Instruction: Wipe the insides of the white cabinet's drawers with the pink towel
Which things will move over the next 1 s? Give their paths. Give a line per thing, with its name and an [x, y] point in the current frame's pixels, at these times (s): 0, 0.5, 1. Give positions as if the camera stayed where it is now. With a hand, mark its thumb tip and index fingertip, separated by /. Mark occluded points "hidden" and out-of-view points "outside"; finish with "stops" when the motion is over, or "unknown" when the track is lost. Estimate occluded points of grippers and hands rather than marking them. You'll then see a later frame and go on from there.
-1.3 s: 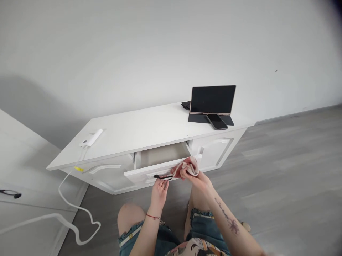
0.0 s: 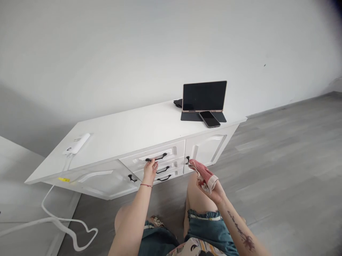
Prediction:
pink towel: hidden [204, 180] [204, 188]
left hand: [155, 159]/[152, 162] [158, 167]/[156, 166] [161, 171]/[160, 171]

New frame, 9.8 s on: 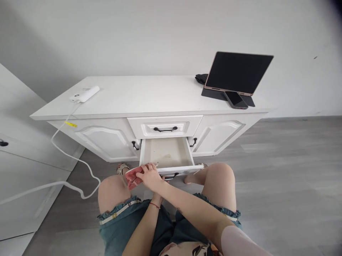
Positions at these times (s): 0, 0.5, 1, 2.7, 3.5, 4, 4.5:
pink towel: [136, 176] [143, 165] [169, 163] hidden [169, 167] [204, 158] [213, 151]
white drawer with black handle: hidden hidden [166, 161] [167, 162] [165, 160] [165, 157] [165, 151]
right hand: [141, 179]/[138, 176] [145, 171]/[142, 170] [171, 171]/[166, 168] unknown

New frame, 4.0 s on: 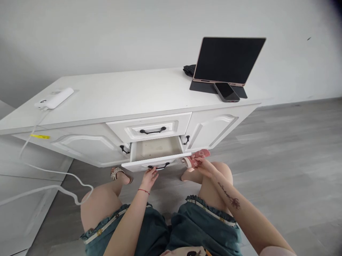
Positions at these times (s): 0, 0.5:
pink towel: [197, 158] [205, 150]
left hand: [156, 167]/[151, 170] [156, 159]/[151, 163]
right hand: [194, 159]/[196, 158] [204, 147]/[200, 146]

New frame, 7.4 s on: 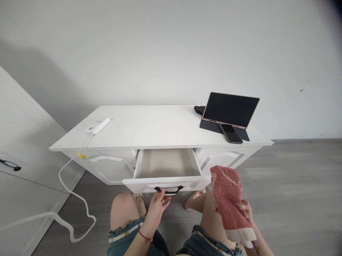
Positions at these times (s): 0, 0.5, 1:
pink towel: [189, 184] [184, 164] [150, 186]
white drawer with black handle: [167, 178] [170, 188] [169, 191]
left hand: [163, 191]/[162, 195] [163, 202]/[164, 206] [163, 206]/[161, 213]

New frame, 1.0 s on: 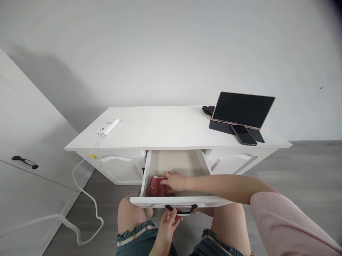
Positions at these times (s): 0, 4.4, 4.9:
pink towel: [160, 187] [165, 177] [146, 202]
right hand: [167, 192]/[161, 184] [172, 184]/[160, 175] [148, 213]/[137, 206]

